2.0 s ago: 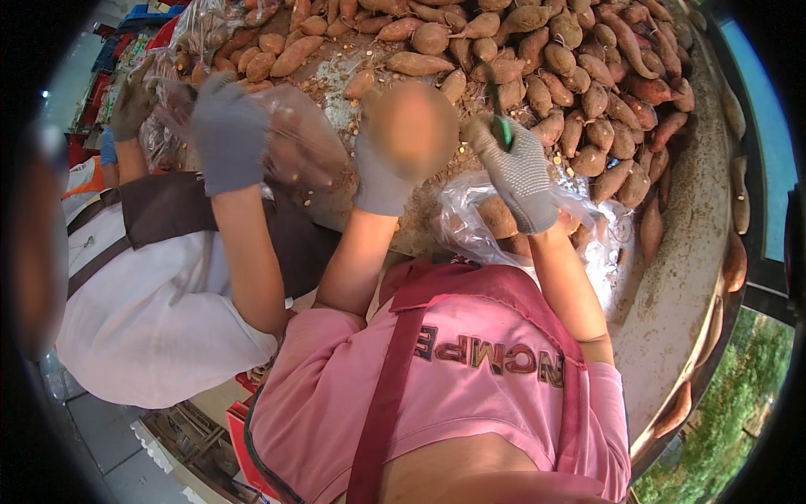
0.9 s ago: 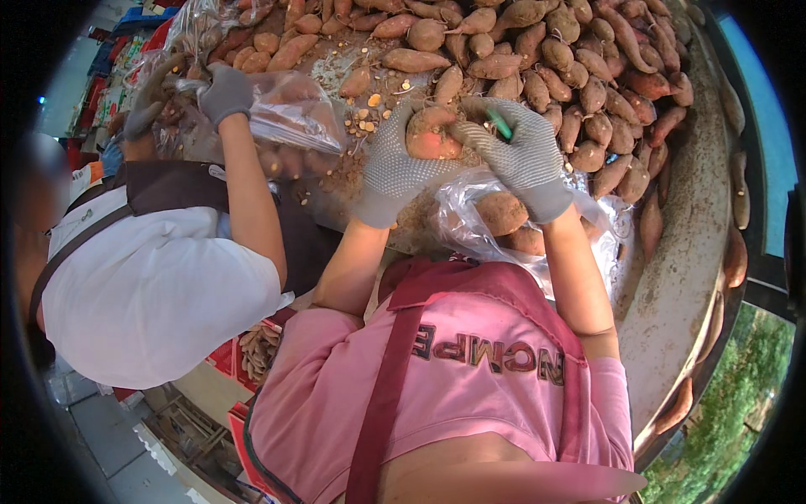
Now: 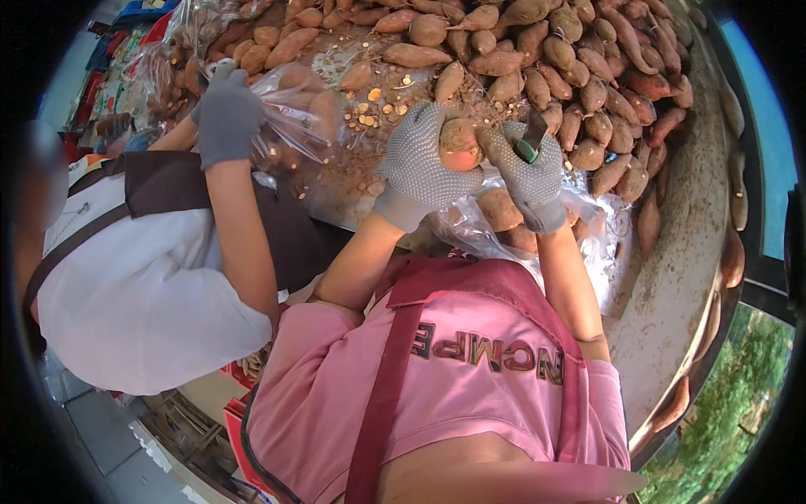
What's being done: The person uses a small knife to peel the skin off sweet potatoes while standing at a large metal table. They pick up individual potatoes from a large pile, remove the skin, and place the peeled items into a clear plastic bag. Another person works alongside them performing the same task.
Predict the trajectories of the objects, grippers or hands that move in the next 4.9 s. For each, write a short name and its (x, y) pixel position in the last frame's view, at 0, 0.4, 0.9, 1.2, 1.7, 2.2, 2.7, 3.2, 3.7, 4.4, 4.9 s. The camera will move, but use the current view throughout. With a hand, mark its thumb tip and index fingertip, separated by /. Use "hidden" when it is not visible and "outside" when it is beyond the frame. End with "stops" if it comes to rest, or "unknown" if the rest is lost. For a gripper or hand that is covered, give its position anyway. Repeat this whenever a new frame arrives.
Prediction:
small green-handled knife: (530, 141) (529, 112) (495, 114) (488, 111) (513, 111) (546, 88) (508, 96) (503, 103) (529, 95) (503, 103) (535, 125)
large round sweet potato: (458, 144) (415, 117) (429, 120) (440, 126) (440, 127) (440, 131) (421, 123) (415, 110) (375, 282) (224, 341) hidden
left hand: (478, 167)/(451, 112) (447, 140)/(418, 97) (453, 140)/(431, 105) (466, 152)/(441, 115) (461, 150)/(438, 108) (431, 136)/(445, 111) (394, 85)/(421, 84) (393, 97)/(415, 94) (368, 269)/(373, 274) (230, 340)/(235, 335) (370, 281)/(371, 276)
right hand: (473, 150)/(482, 152) (496, 114)/(503, 106) (446, 142)/(462, 134) (460, 142)/(474, 123) (470, 123)/(479, 114) (511, 95)/(504, 103) (507, 116)/(507, 99) (503, 121)/(502, 107) (526, 109)/(521, 108) (496, 114)/(489, 120) (526, 134)/(515, 132)

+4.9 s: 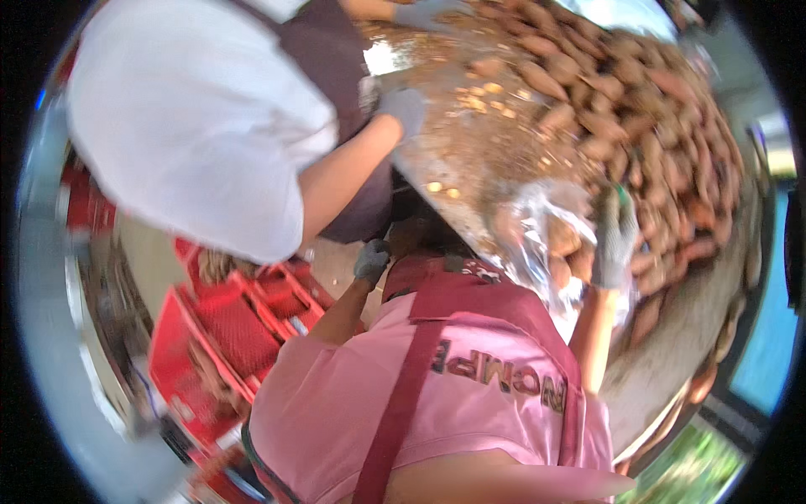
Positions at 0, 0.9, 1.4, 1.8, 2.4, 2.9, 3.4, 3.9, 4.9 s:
small green-handled knife: (621, 192) (601, 243) (615, 239) (619, 211) (637, 234) (627, 268) (626, 283) (626, 213) (609, 183)
small tapered sweet potato: (557, 118) (556, 112) (516, 158) (351, 276) hidden hidden hidden hidden hidden
long tan sweet potato: (540, 79) (540, 79) (540, 79) (540, 79) (540, 79) (540, 79) (533, 90) (596, 179) (581, 143)
left hand: (382, 251)/(384, 247) (551, 128)/(543, 105) (508, 187)/(515, 171) (341, 260)/(345, 265) (379, 234)/(384, 227) (534, 98)/(534, 77) (526, 102)/(531, 77) (594, 214)/(598, 173) (585, 108)/(589, 124)
right hand: (611, 194)/(601, 188) (593, 252)/(586, 246) (610, 242)/(598, 240) (610, 216)/(598, 218) (627, 241)/(620, 231) (621, 269)/(611, 265) (619, 282)/(612, 276) (621, 234)/(636, 215) (609, 208)/(622, 189)

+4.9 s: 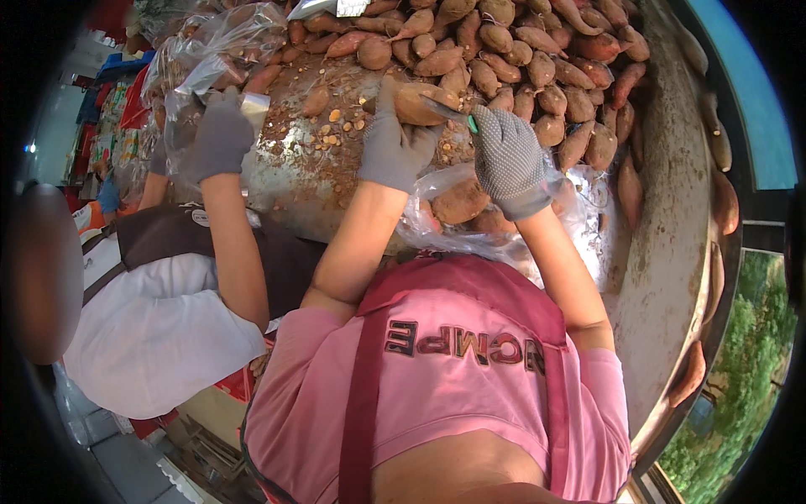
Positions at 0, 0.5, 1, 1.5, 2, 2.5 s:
small green-handled knife: (461, 117) (525, 114) (543, 102) (584, 221) (613, 233) (592, 227)
long tan sweet potato: (417, 103) (406, 102) (410, 114) (517, 221) (554, 201) (523, 192)
left hand: (381, 79)/(408, 82) (370, 83)/(397, 82) (367, 88)/(389, 85) (521, 244)/(529, 197) (552, 206)/(553, 197) (452, 72)/(444, 55)
right hand: (483, 139)/(478, 111) (523, 131)/(524, 112) (544, 117)/(542, 103) (568, 229)/(597, 207) (588, 221)/(589, 215) (574, 223)/(568, 221)

